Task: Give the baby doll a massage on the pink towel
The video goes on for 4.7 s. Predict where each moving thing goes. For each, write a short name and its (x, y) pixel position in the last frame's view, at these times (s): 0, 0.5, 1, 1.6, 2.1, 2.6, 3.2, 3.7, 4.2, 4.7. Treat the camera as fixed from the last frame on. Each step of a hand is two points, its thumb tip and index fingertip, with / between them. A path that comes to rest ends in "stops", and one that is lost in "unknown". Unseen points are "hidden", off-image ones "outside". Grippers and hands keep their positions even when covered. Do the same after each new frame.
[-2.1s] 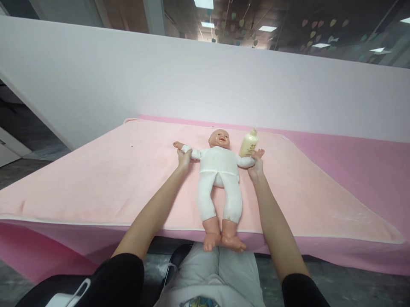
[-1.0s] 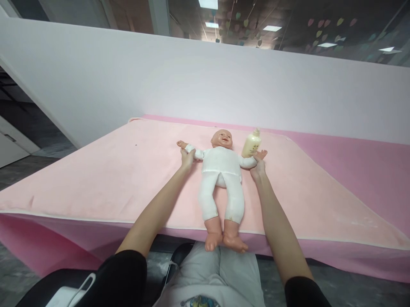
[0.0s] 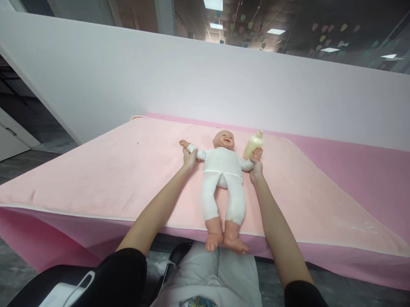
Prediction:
left hand: (198, 148)/(190, 144) (198, 149)/(190, 144) (198, 149)/(189, 144) (198, 149)/(190, 144) (198, 149)/(189, 144) (187, 150)/(172, 145) (173, 148)/(175, 146) stops
right hand: (249, 158)/(251, 153) (251, 158)/(252, 153) (255, 155)/(263, 151) (251, 154)/(256, 149) (254, 156)/(259, 153) unknown

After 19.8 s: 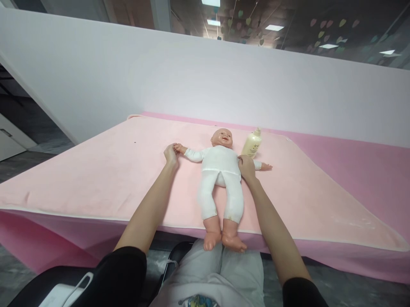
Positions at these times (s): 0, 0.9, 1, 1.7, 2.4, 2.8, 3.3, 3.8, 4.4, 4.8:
left hand: (175, 146)/(176, 144) (177, 149)/(178, 145) (177, 149)/(178, 145) (178, 151)/(178, 146) (176, 150)/(178, 145) (177, 149)/(179, 146) (178, 148)/(178, 146) (182, 150)/(182, 146) (216, 160)/(218, 157) (215, 160)/(219, 157)

